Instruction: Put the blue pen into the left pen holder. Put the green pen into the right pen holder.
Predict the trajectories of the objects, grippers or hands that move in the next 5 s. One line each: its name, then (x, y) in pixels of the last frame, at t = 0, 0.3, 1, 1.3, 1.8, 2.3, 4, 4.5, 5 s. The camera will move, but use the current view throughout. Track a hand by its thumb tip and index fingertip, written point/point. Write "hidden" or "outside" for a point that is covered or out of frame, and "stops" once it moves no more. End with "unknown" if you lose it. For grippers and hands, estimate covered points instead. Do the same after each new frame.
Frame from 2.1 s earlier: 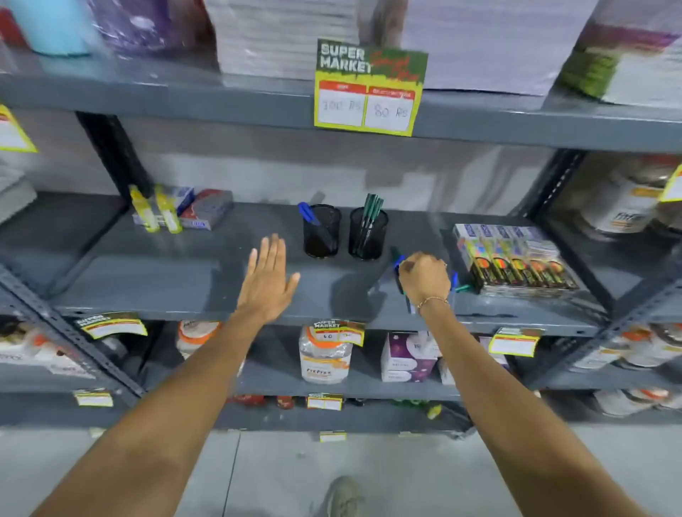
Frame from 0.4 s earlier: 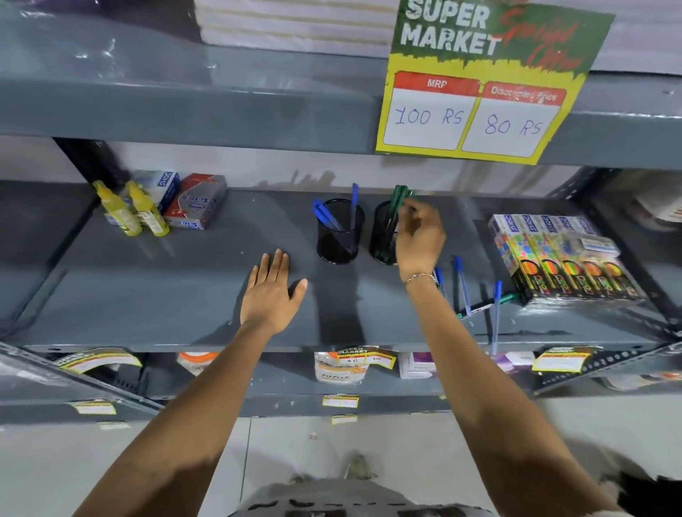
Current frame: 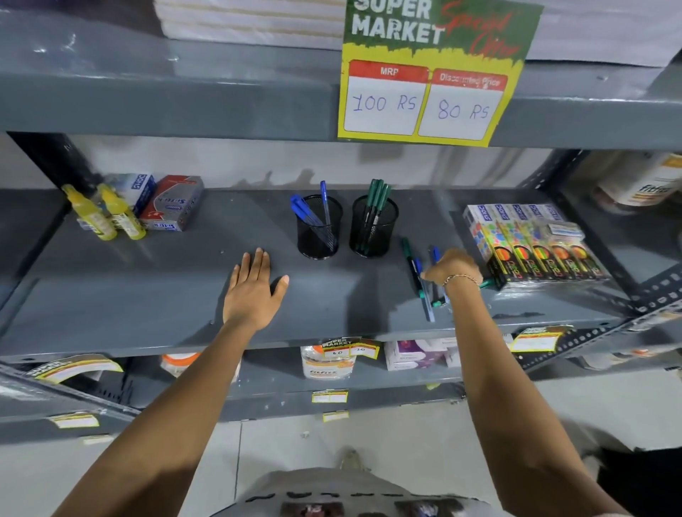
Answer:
blue ballpoint pen: (424, 291) (424, 291) (391, 188) (341, 183) (329, 213) (329, 213) hidden hidden hidden
blue ballpoint pen: (474, 297) (474, 297) (474, 297) (474, 297) (474, 297) hidden hidden (459, 255) (340, 191)
right hand: (422, 276)/(440, 272) (425, 274)/(438, 274) (396, 182)/(398, 191) (343, 184)/(342, 185) (438, 231)/(433, 232) (433, 268)/(451, 271) unknown

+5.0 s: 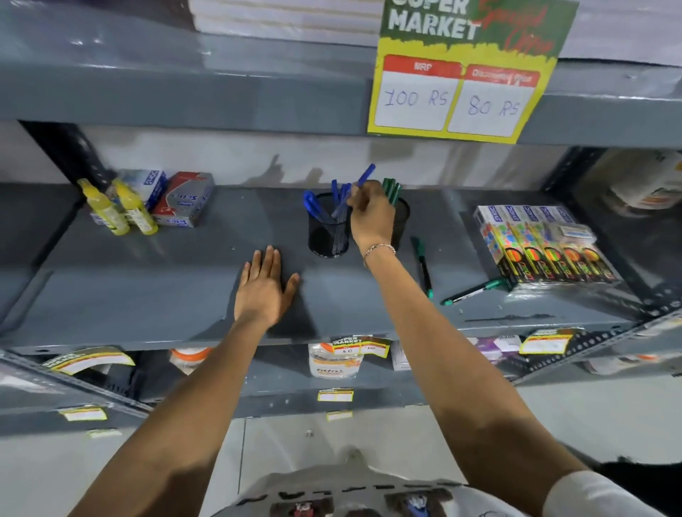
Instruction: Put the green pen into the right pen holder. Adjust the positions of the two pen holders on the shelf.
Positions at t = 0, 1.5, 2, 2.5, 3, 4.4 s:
blue ballpoint pen: (353, 190) (341, 220) (341, 220) (341, 220) (341, 220) hidden
green-capped black pen: (424, 268) (424, 175) (397, 209) (397, 209) (397, 209) hidden
green-capped black pen: (472, 291) (472, 291) (472, 291) (467, 282) (447, 167) hidden
left hand: (294, 274)/(272, 250) (293, 274)/(272, 250) (294, 274)/(273, 249) (294, 274)/(273, 249) (294, 274)/(272, 249) (348, 242)/(325, 217)
right hand: (357, 197)/(354, 196) (427, 181)/(424, 179) (461, 230)/(460, 232) (460, 269)/(459, 279) (430, 180)/(431, 194) (371, 246)/(395, 219)

